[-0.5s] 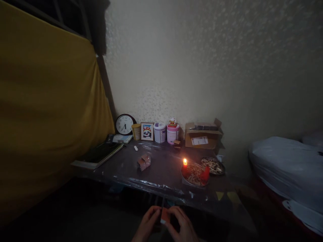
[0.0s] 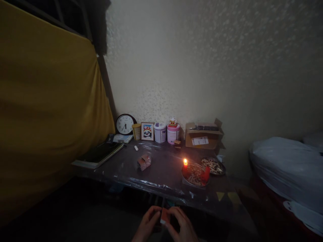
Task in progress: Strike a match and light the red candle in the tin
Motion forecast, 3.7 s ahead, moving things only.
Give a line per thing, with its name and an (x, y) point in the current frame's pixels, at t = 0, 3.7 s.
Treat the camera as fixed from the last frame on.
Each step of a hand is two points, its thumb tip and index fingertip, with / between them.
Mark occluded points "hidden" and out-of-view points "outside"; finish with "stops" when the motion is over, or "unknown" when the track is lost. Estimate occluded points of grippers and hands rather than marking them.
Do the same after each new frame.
small reddish-brown matchbox: (165, 216) (184, 208)
left hand: (161, 212)/(162, 212) (179, 202)/(186, 205)

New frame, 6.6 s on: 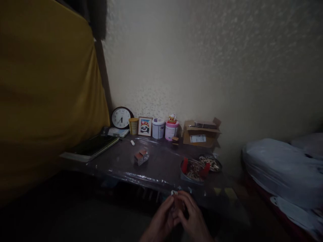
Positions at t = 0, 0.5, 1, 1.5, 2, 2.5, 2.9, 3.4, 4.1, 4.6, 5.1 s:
small reddish-brown matchbox: (177, 201) (177, 212) (175, 214) (176, 214) (178, 215) (173, 208) (170, 203) (174, 199) (176, 192) (177, 193) (178, 196)
wooden matchstick: hidden hidden hidden hidden hidden (182, 197) hidden hidden (182, 192) (186, 190) (181, 191)
left hand: (173, 198)/(178, 197) (175, 201)/(182, 205) unknown
right hand: (180, 208)/(175, 196) (183, 203)/(178, 204) (181, 208)/(179, 213) (182, 208)/(180, 213) (182, 206)/(180, 211) (188, 195)/(188, 198) (175, 209)/(174, 201) (177, 204)/(176, 196) (189, 192)/(185, 190) (190, 189)/(189, 185) (185, 194)/(182, 192)

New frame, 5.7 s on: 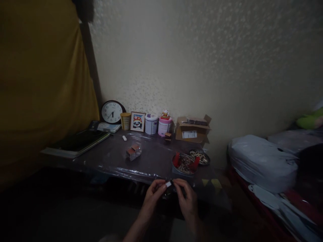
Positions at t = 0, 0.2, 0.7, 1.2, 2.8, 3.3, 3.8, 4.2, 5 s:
small reddish-brown matchbox: (169, 185) (169, 183) (164, 182) (158, 178) (162, 180) stops
wooden matchstick: (173, 182) (173, 181) (181, 176) (190, 171) (187, 165) (184, 157) (182, 154) stops
left hand: (165, 185)/(165, 183) (164, 184)/(164, 182) (162, 183)/(162, 180) (155, 178)/(155, 176) (160, 179)/(160, 181) stops
right hand: (177, 185)/(174, 184) (179, 184)/(176, 184) (186, 178)/(183, 177) (195, 175)/(193, 176) (189, 168)/(188, 168) (187, 160)/(187, 160) (185, 157)/(184, 156) stops

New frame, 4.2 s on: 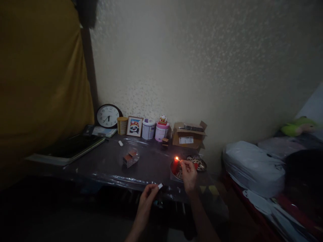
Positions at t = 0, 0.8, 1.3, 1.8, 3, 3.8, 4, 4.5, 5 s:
small reddish-brown matchbox: (160, 187) (160, 187) (160, 187) (161, 189) (165, 194) (165, 200) stops
wooden matchstick: (179, 160) (179, 160) (184, 157) (218, 167) (205, 164) hidden hidden hidden hidden
left hand: (157, 187)/(158, 189) (158, 187)/(158, 189) (157, 187)/(159, 189) (159, 188)/(159, 191) (163, 192)/(162, 194) (165, 202)/(165, 197) (165, 202)/(166, 196) (161, 194)/(162, 196) unknown
right hand: (182, 162)/(181, 163) (183, 162)/(182, 162) (188, 160)/(189, 160) (226, 163)/(227, 167) (211, 162)/(208, 164) (167, 206)/(166, 198) stops

